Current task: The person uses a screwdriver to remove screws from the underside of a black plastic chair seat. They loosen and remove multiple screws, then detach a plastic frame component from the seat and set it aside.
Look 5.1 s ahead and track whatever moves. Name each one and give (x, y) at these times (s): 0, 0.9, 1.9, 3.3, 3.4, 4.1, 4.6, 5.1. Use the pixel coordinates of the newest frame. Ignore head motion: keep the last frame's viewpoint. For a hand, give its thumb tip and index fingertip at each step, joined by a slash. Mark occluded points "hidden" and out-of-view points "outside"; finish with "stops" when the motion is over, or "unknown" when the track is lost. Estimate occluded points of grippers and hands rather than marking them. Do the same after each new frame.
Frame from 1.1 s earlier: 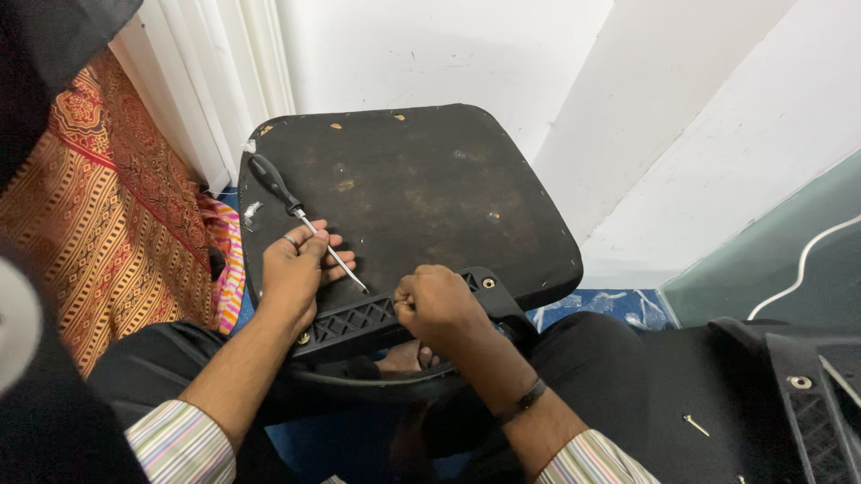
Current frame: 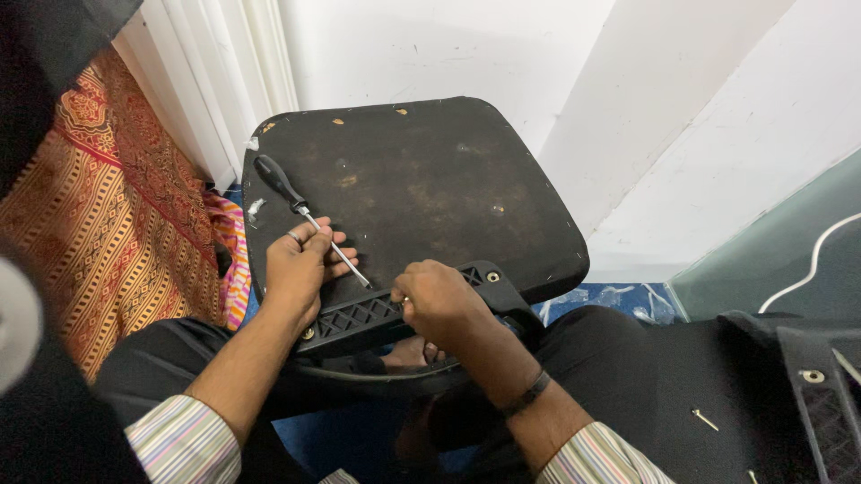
black-handled screwdriver: (303, 210) (363, 206) (323, 200) (282, 205) (281, 208) (303, 238) (265, 266) (281, 263)
left hand: (325, 233)/(330, 222) (384, 235)/(388, 224) (323, 252)/(343, 231) (284, 286)/(260, 261) (288, 288)/(245, 276) (313, 310)/(290, 285) stops
right hand: (408, 302)/(399, 298) (671, 350)/(676, 343) (301, 175)/(362, 56) (239, 175)/(241, 150) (249, 182)/(245, 157) (308, 153)/(289, 128) (259, 161)/(252, 171) (273, 169)/(260, 149)

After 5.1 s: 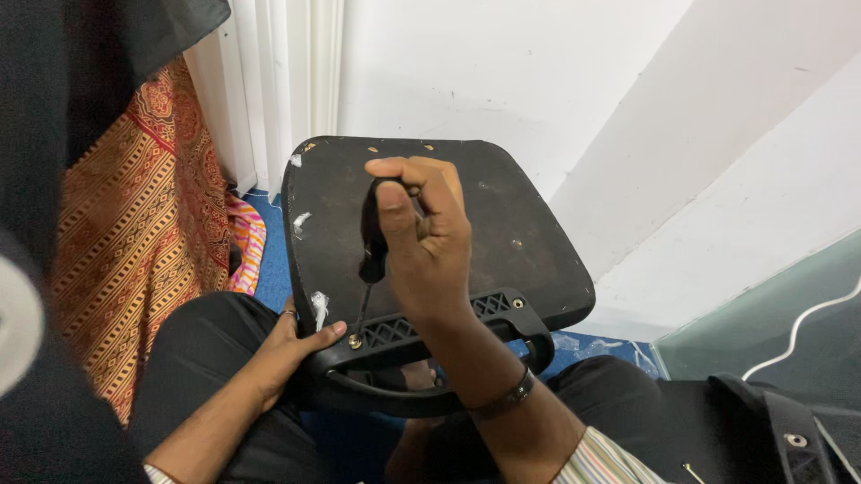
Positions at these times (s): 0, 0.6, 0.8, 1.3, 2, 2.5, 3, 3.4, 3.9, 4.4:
black-handled screwdriver: (373, 266) (372, 257) (381, 256) (379, 256) (370, 249) (385, 254) (386, 249) (383, 251) (378, 249) (375, 255)
left hand: (340, 326)/(315, 292) (335, 321)/(320, 287) (337, 321)/(320, 288) (336, 321)/(318, 290) (338, 322)/(316, 291) (336, 324)/(316, 292) (336, 324)/(317, 290) (334, 325)/(317, 289) (337, 325)/(293, 272) (351, 329)/(348, 323)
right hand: (390, 190)/(371, 173) (390, 177)/(374, 159) (417, 185)/(390, 153) (402, 173)/(387, 146) (393, 179)/(386, 141) (413, 187)/(408, 148) (412, 177)/(403, 134) (394, 184)/(398, 143) (368, 196)/(383, 134) (372, 194)/(379, 150)

